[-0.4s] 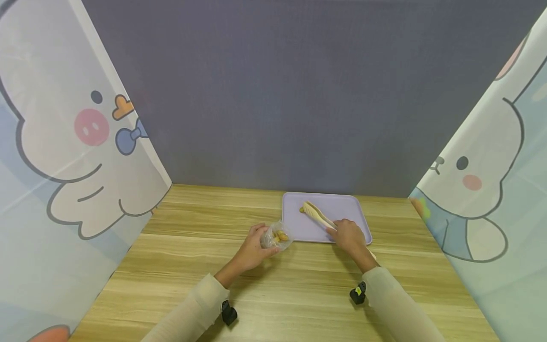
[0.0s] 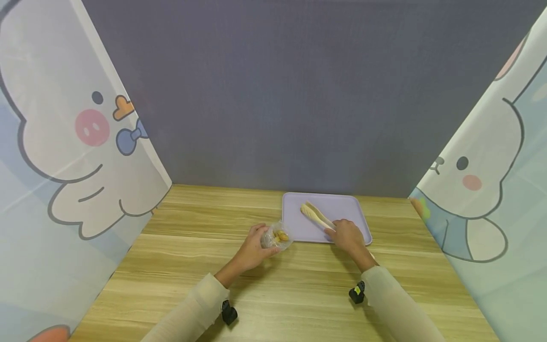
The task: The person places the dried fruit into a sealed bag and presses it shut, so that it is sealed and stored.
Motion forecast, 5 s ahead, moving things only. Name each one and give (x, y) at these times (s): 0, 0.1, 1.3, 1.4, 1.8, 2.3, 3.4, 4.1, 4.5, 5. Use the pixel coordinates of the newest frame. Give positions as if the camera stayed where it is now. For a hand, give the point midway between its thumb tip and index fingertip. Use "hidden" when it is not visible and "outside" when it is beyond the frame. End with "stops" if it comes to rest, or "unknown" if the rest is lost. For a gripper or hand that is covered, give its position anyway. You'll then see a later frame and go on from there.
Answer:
cream plastic tongs: (335, 229) (335, 229) (334, 233) (333, 234) (330, 238) (327, 242) (337, 231) (373, 217) (389, 225) (396, 233)
yellow-brown dried fruit piece: (303, 210) (303, 210) (297, 213) (294, 214) (289, 220) hidden hidden hidden hidden hidden
right hand: (330, 233) (330, 234) (330, 235) (330, 237) (328, 243) (325, 247) (334, 235) (371, 220) (389, 227) (399, 234)

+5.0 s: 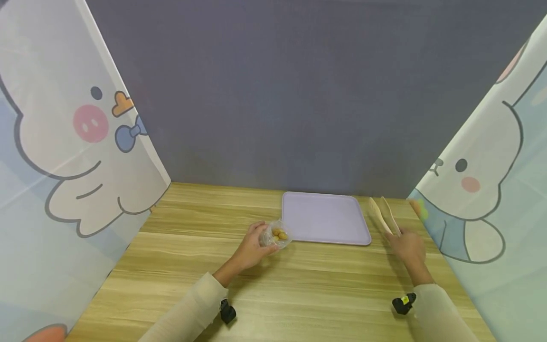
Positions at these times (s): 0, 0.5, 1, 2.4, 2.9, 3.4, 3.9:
cream plastic tongs: (396, 234) (395, 239) (394, 242) (396, 246) stops
right hand: (398, 235) (397, 248) (395, 251) (357, 230) (319, 238) (294, 246) (288, 255)

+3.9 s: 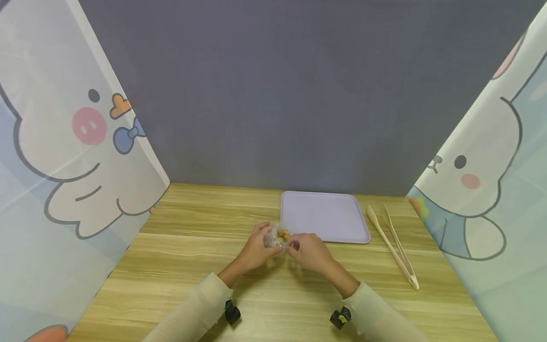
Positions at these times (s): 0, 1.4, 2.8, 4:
clear zip bag of dried fruit: (279, 237) (292, 243) (299, 235) (314, 227)
left hand: (279, 242) (277, 242) (273, 253) (276, 246)
right hand: (286, 253) (301, 232) (325, 217) (329, 212)

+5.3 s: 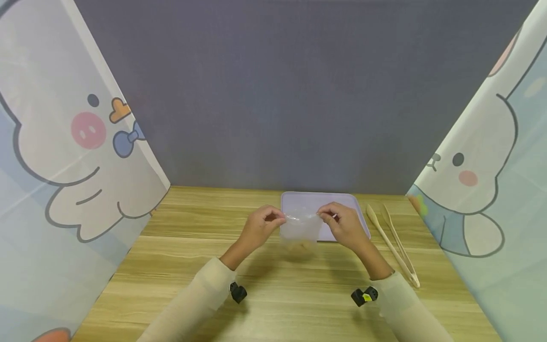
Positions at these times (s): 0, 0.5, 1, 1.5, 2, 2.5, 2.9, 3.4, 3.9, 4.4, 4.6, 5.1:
clear zip bag of dried fruit: (300, 233) (294, 231) (295, 225) (294, 225) (295, 226) (298, 227) (296, 225) (289, 230) (295, 232) (302, 233) (301, 233) (298, 233)
left hand: (284, 223) (284, 217) (284, 213) (279, 208) (274, 207) (281, 212) (283, 210) (280, 213) (276, 215) stops
right hand: (320, 217) (318, 220) (308, 252) (307, 255) (310, 258) (313, 257) (312, 244) (313, 224) (315, 219) stops

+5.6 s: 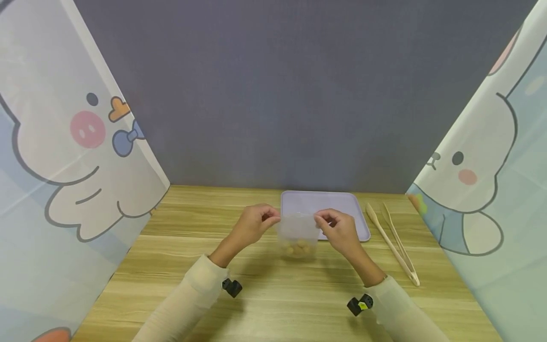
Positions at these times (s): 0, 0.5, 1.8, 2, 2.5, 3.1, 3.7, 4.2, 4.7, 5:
left hand: (279, 222) (280, 221) (289, 227) (291, 227) (294, 228) (282, 225) (289, 224) (286, 222) (277, 216) (274, 217)
right hand: (315, 221) (312, 223) (303, 227) (302, 227) (298, 228) (306, 225) (292, 224) (294, 223) (315, 223) (323, 223)

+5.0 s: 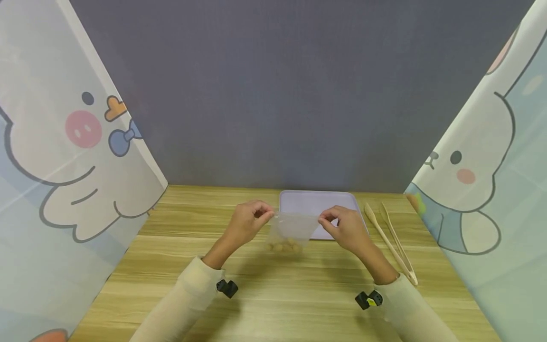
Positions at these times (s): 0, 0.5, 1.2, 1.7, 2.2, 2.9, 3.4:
clear zip bag of dried fruit: (291, 234) (294, 243) (297, 264) (296, 270) stops
left hand: (271, 217) (270, 231) (276, 241) (280, 242) (282, 255) (281, 260) (281, 260)
right hand: (321, 223) (320, 235) (320, 242) (315, 251) (310, 260) stops

